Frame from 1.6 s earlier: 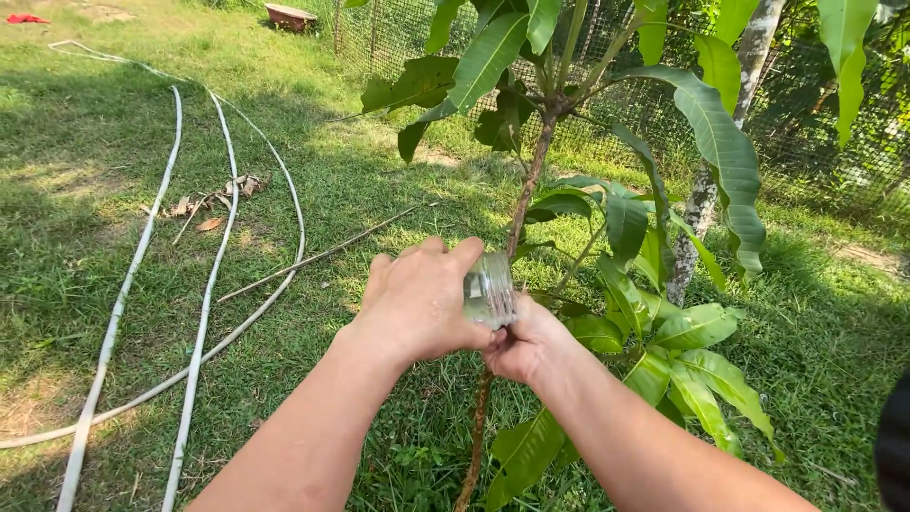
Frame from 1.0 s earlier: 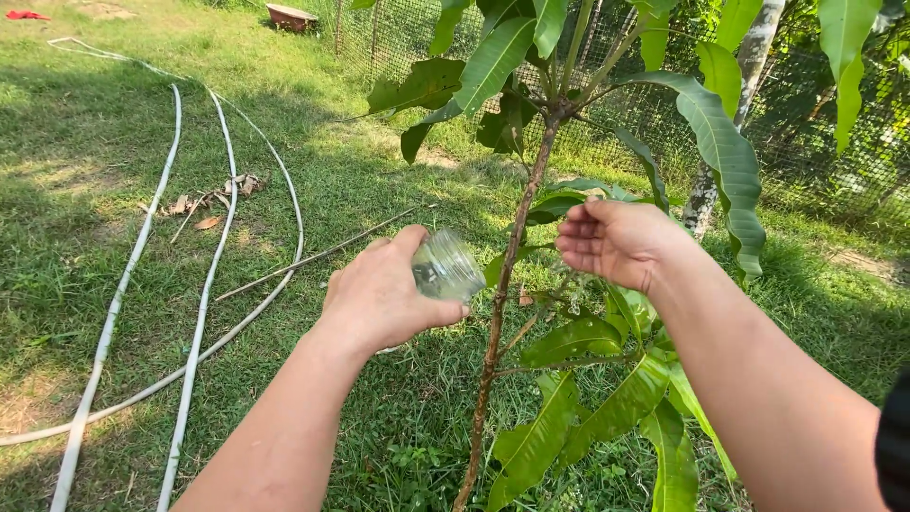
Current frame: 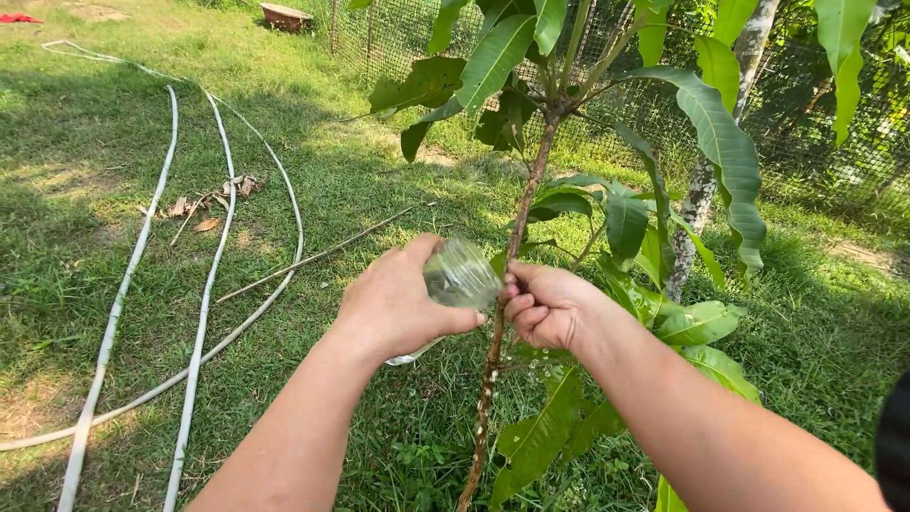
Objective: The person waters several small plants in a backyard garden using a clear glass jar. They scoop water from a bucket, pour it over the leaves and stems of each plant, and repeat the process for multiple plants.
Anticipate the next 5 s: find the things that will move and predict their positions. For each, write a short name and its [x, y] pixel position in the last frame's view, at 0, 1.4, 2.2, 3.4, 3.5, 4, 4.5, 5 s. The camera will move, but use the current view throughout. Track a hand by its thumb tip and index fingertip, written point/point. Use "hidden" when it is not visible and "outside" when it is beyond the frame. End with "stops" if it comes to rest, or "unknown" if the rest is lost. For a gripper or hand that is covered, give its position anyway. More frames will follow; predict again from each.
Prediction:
clear glass jar: [444, 287] [467, 284] [499, 302] [435, 300] [448, 312] [461, 319] [424, 308] [453, 320]
left hand: [481, 322]/[443, 249] [496, 321]/[463, 250] [517, 346]/[491, 265] [452, 343]/[425, 269] [462, 352]/[441, 273] [470, 364]/[462, 289] [462, 346]/[421, 268] [486, 365]/[453, 282]
right hand: [515, 269]/[514, 283] [524, 271]/[525, 289] [563, 310]/[550, 321] [509, 266]/[495, 276] [498, 300]/[486, 312] [476, 328]/[465, 331] [556, 176]/[536, 181] [663, 241]/[650, 238]

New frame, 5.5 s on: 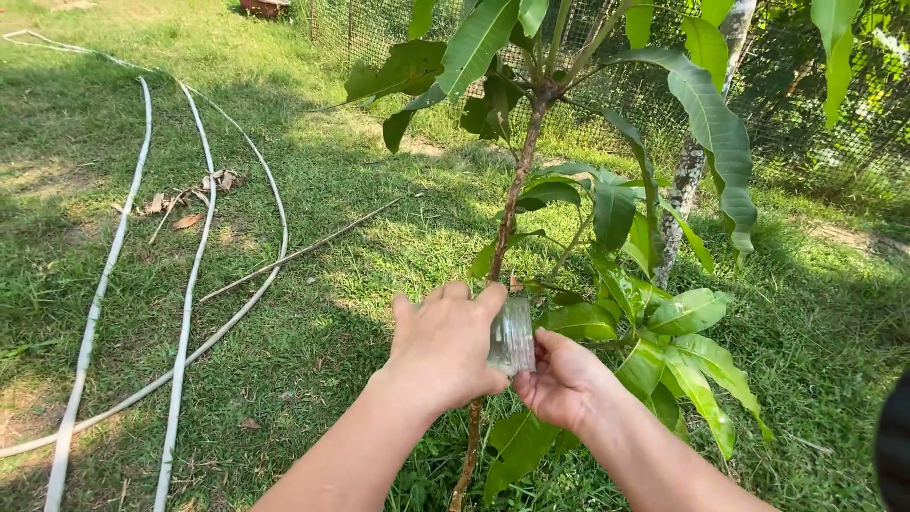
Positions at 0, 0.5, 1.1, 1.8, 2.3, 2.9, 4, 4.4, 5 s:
clear glass jar: [498, 337] [483, 337] [527, 354] [483, 332] [494, 332] [545, 361] [513, 324] [521, 338] [464, 327]
left hand: [503, 387]/[501, 305] [508, 391]/[475, 292] [530, 402]/[522, 310] [488, 382]/[474, 290] [509, 379]/[484, 292] [555, 413]/[550, 314] [533, 371]/[502, 287] [523, 387]/[521, 296] [472, 372]/[456, 282]
right hand: [534, 331]/[524, 344] [590, 282]/[574, 295] [632, 333]/[614, 337] [511, 314]/[517, 332] [615, 260]/[591, 264] [529, 353]/[525, 366] [638, 267]/[618, 274] [556, 325]/[543, 337] [490, 312]/[491, 333]

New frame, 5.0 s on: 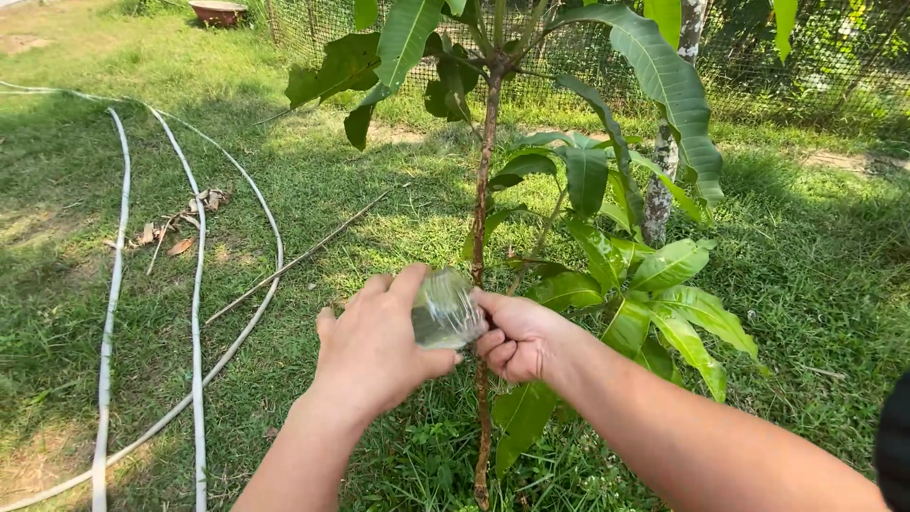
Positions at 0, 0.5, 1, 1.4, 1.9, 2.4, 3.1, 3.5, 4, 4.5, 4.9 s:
clear glass jar: [435, 314] [394, 313] [447, 335] [447, 333] [433, 296] [391, 259] [427, 290] [479, 328] [492, 345] [404, 296] [388, 318]
left hand: [447, 356]/[422, 272] [420, 356]/[378, 274] [454, 379]/[440, 293] [447, 375]/[446, 294] [428, 332]/[438, 261] [406, 300]/[381, 232] [433, 331]/[420, 257] [473, 372]/[483, 291] [488, 392]/[500, 299] [426, 341]/[393, 265] [408, 366]/[376, 287]
right hand: [468, 295]/[471, 315] [460, 227]/[455, 240] [481, 309]/[472, 331] [475, 318]/[471, 337] [466, 310]/[462, 311] [521, 177]/[518, 203] [523, 271]/[520, 282] [528, 320]/[518, 337] [509, 348]/[507, 351] [538, 167]/[524, 195] [525, 231]/[516, 249]

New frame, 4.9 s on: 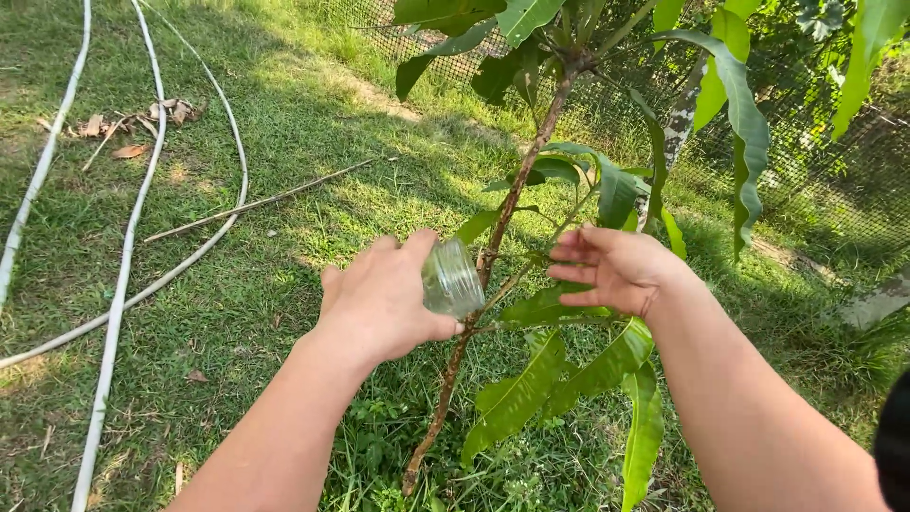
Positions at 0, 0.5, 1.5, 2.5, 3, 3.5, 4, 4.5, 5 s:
clear glass jar: [439, 282] [482, 320] [391, 273] [507, 317] [409, 258] [431, 279] [509, 320] [407, 261] [378, 274]
left hand: [454, 335]/[430, 246] [459, 348]/[491, 285] [410, 327]/[378, 237] [485, 343]/[528, 282] [421, 308]/[395, 220] [445, 334]/[426, 244] [493, 354]/[529, 284] [403, 315]/[413, 224] [388, 324]/[378, 233]
right hand: [578, 232]/[562, 247] [507, 305]/[500, 320] [623, 138]/[599, 144] [503, 331]/[505, 343] [559, 154]/[542, 170] [679, 227]/[661, 226] [519, 317]/[510, 326] [481, 243]/[488, 263] [622, 155]/[601, 161]

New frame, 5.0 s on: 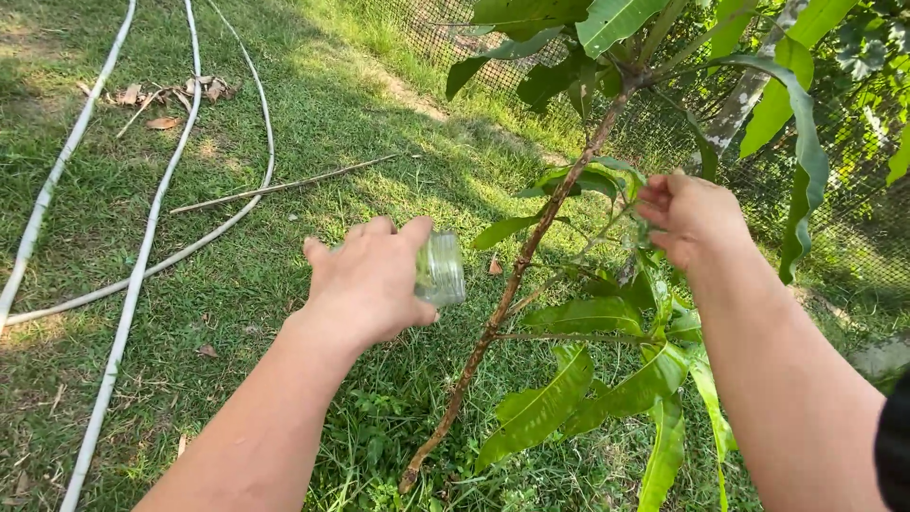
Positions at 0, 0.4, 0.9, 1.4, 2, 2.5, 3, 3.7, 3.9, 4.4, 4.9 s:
clear glass jar: [427, 272] [489, 288] [514, 296] [437, 251] [495, 288] [543, 284] [466, 228] [488, 273] [510, 299] outside outside
left hand: [433, 322]/[430, 231] [475, 331]/[497, 256] [500, 314]/[541, 269] [441, 305]/[432, 215] [490, 336]/[493, 255] [526, 293]/[571, 261] [454, 263]/[476, 192] [492, 321]/[495, 234] [511, 346]/[510, 262] outside outside
right hand: [676, 178]/[653, 182] [615, 289]/[597, 291] [512, 312]/[509, 323] [629, 168]/[617, 178] [685, 273]/[664, 270] [529, 312]/[521, 321] [575, 187]/[557, 195] [728, 249]/[709, 249] [734, 290]/[721, 293] [693, 397]/[676, 398] outside

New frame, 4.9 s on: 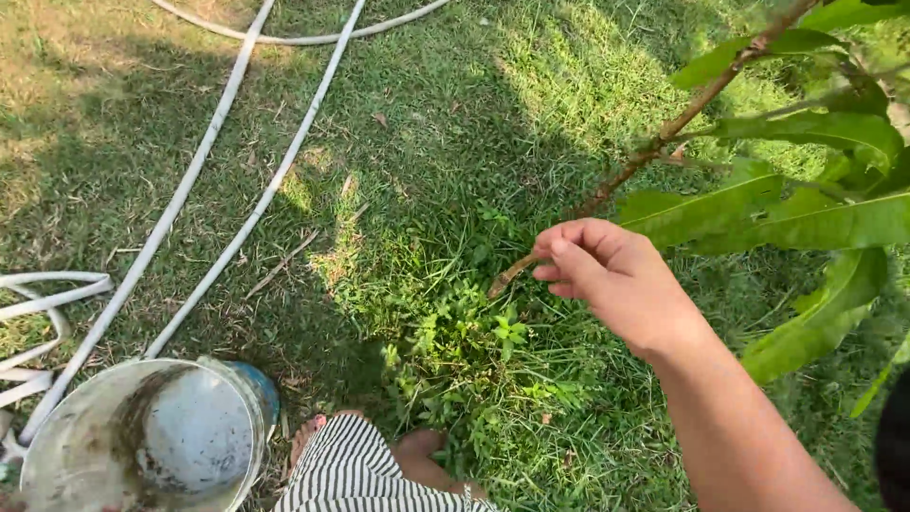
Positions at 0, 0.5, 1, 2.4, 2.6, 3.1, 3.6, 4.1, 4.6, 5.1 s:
clear glass jar: [236, 350] [157, 434] hidden [882, 252] outside outside outside outside [822, 237] [851, 276]
left hand: [125, 467]/[37, 461] [187, 428]/[137, 410] [219, 434]/[199, 425] [874, 339]/[889, 178] outside outside outside outside [870, 322]/[859, 114] [849, 341]/[869, 191]
right hand: [557, 244]/[544, 246] [388, 306]/[382, 309] [404, 330]/[399, 333] [813, 233]/[801, 245] [862, 216]/[853, 228] outside outside [807, 170]/[821, 209] outside [740, 229]/[720, 241]

